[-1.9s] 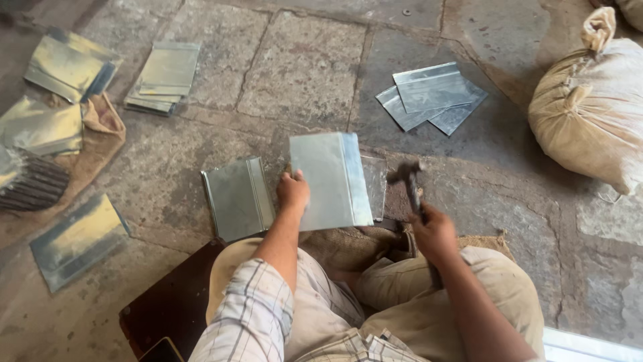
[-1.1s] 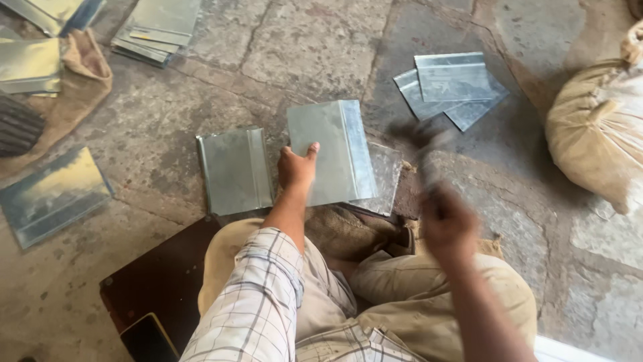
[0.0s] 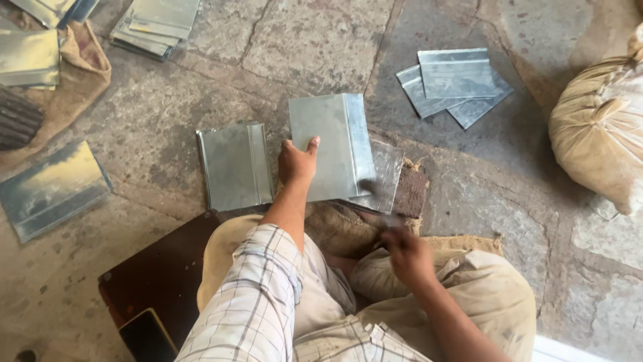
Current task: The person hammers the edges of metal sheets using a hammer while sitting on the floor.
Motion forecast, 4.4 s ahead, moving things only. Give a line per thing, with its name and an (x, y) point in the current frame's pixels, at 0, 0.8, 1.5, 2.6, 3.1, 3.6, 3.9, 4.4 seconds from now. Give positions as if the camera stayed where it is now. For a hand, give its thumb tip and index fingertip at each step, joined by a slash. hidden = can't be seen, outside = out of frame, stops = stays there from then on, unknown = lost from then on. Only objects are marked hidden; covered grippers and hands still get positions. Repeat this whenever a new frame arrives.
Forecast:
ball-peen hammer: (389, 216) (412, 187) (443, 167) (420, 209) (617, 235) (588, 182) (492, 233) (634, 229)
galvanized metal sheet with folded edge: (332, 147) (340, 155) (347, 159) (351, 167) (350, 170) (348, 173) (349, 175) (350, 186)
left hand: (318, 140)/(293, 147) (325, 141)/(294, 136) (331, 147)/(307, 149) (335, 155)/(308, 141) (335, 157)/(308, 142) (335, 161)/(307, 145) (335, 161)/(307, 145) (337, 171)/(311, 148)
right hand: (392, 231)/(392, 225) (412, 213)/(412, 211) (445, 200)/(440, 207) (432, 225)/(425, 220) (617, 248)/(581, 246) (581, 199)/(562, 205) (467, 228)/(454, 227) outside/(596, 223)

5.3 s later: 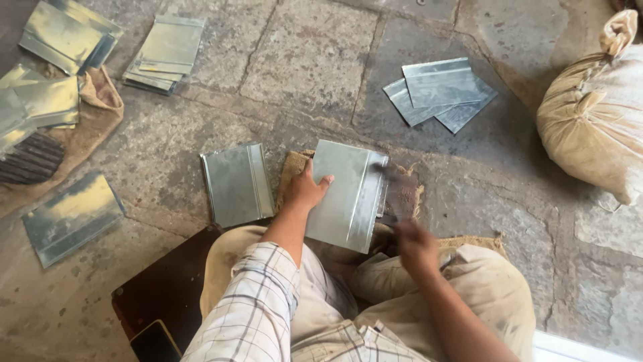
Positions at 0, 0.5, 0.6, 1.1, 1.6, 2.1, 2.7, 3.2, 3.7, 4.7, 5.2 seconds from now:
ball-peen hammer: (404, 206) (589, 220) (477, 208) (591, 173) (451, 133) (398, 164) (423, 202) (403, 213) (407, 212) (547, 188) (475, 154)
galvanized metal sheet with folded edge: (347, 195) (344, 198) (343, 198) (342, 198) (342, 197) (339, 197) (337, 189) (323, 160) (339, 157) (330, 187) (330, 189)
left hand: (333, 177)/(308, 157) (330, 179)/(303, 162) (330, 179)/(304, 163) (331, 179)/(302, 160) (331, 178)/(302, 160) (329, 177)/(301, 159) (316, 162)/(311, 161) (307, 149)/(316, 159) (306, 153)/(306, 147) (314, 188)/(289, 171) (314, 192)/(287, 169)
right hand: (410, 219)/(408, 215) (528, 217)/(518, 211) (452, 215)/(448, 211) (533, 199)/(518, 175) (444, 176)/(437, 175) (401, 183)/(406, 176) (414, 203)/(413, 214) (391, 213)/(391, 221) (398, 204)/(396, 206) (483, 196)/(477, 195) (448, 182)/(457, 172)

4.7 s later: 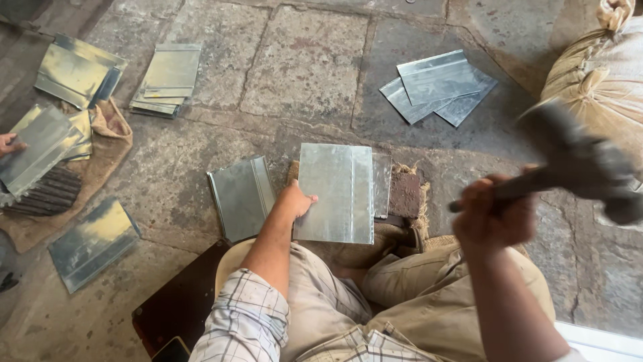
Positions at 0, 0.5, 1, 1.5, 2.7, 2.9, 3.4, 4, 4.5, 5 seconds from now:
ball-peen hammer: (548, 176) (472, 148) (440, 150) (409, 165) (390, 180) (405, 166) (401, 187) (454, 161) (421, 172) (387, 183)
galvanized metal sheet with folded edge: (335, 193) (336, 195) (333, 197) (331, 197) (330, 179) (330, 178) (328, 174) (335, 190) (330, 191) (322, 191)
left hand: (319, 196)/(294, 181) (319, 200)/(292, 179) (318, 202)/(294, 183) (317, 201)/(296, 185) (313, 178)/(296, 173) (311, 176)/(294, 172) (306, 169)/(290, 170) (310, 176)/(293, 172) stops
right hand: (484, 190)/(478, 189) (448, 178)/(457, 168) (426, 177)/(434, 167) (405, 185)/(413, 167) (398, 194)/(400, 178) (405, 188)/(410, 177) (405, 210)/(410, 191) (441, 192)/(450, 184) (415, 197)/(419, 195) (393, 200)/(397, 189)

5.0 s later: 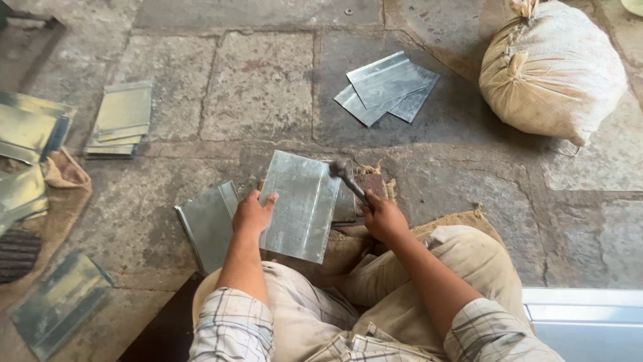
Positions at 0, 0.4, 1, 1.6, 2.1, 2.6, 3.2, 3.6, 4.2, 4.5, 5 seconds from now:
ball-peen hammer: (356, 188) (388, 215) (384, 219) (392, 224) (420, 223) (423, 225) (424, 230) (423, 234) (397, 229) (384, 221) (391, 213)
galvanized metal sheet with folded edge: (298, 206) (298, 203) (380, 81) stops
galvanized metal sheet with folded edge: (208, 223) (208, 223) (208, 223) (208, 223) (208, 223) (208, 223) (208, 223) (210, 220) (250, 156) (305, 188) (314, 191)
left hand: (277, 195)/(260, 194) (270, 194)/(271, 198) (344, 142)/(339, 144) (206, 210)/(200, 225) (204, 227)/(212, 246) (222, 223)/(211, 228) (264, 233)/(261, 227) (263, 236)/(262, 231) (277, 180)/(280, 186) (354, 209)/(347, 207) (306, 194)/(281, 196)
right hand: (363, 203)/(367, 192) (378, 220)/(384, 218) (370, 226)/(380, 218) (381, 235)/(395, 231) (406, 238)/(422, 233) (410, 239)/(425, 236) (412, 242)/(427, 241) (413, 243)/(429, 242) (387, 239)/(400, 238) (375, 232)/(384, 227) (379, 215)/(381, 215)

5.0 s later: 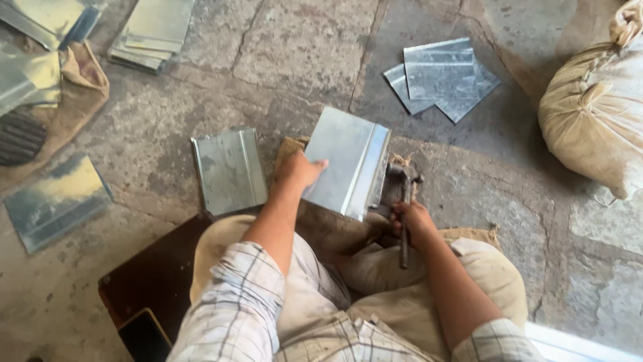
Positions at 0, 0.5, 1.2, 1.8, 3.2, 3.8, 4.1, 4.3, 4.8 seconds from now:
ball-peen hammer: (406, 206) (553, 206) (551, 220) (551, 210) (563, 209) (563, 196) (506, 272) (399, 189) (414, 203)
galvanized metal sheet with folded edge: (345, 163) (325, 138) (325, 139) (327, 141) (328, 156) (327, 156) (328, 160) (327, 159) (320, 161)
left hand: (327, 162)/(300, 157) (311, 139)/(284, 129) (308, 135)/(284, 130) (309, 135)/(285, 131) (307, 140)/(290, 133) (311, 138)/(289, 130) (312, 142)/(291, 135) (311, 140)/(289, 131) (307, 141)/(285, 132)
right hand: (394, 205)/(395, 205) (491, 209)/(486, 208) (491, 214)/(488, 208) (477, 205)/(476, 203) (525, 206)/(519, 199) (485, 196)/(490, 192) (441, 229)/(445, 222) (397, 217)/(401, 218) (402, 220)/(406, 217)

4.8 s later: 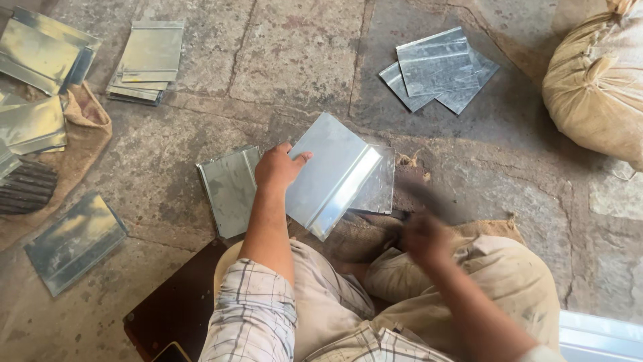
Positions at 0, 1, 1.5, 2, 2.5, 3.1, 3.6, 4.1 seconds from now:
ball-peen hammer: (427, 204) (583, 159) (406, 185) (428, 197) (616, 230) (552, 139) (411, 168) (421, 182)
galvanized metal sheet with folded edge: (328, 175) (326, 179) (324, 177) (321, 180) stops
left hand: (311, 154)/(288, 148) (311, 157)/(290, 144) (309, 158)/(296, 138) (305, 159)/(292, 143) (298, 161)/(285, 149) (300, 162)/(285, 147) stops
right hand: (417, 223)/(421, 219) (513, 207)/(498, 185) (417, 205)/(413, 223) (426, 206)/(416, 216) (621, 247)/(570, 212) (522, 171)/(497, 175) (415, 183)/(413, 200) (426, 184)/(416, 199)

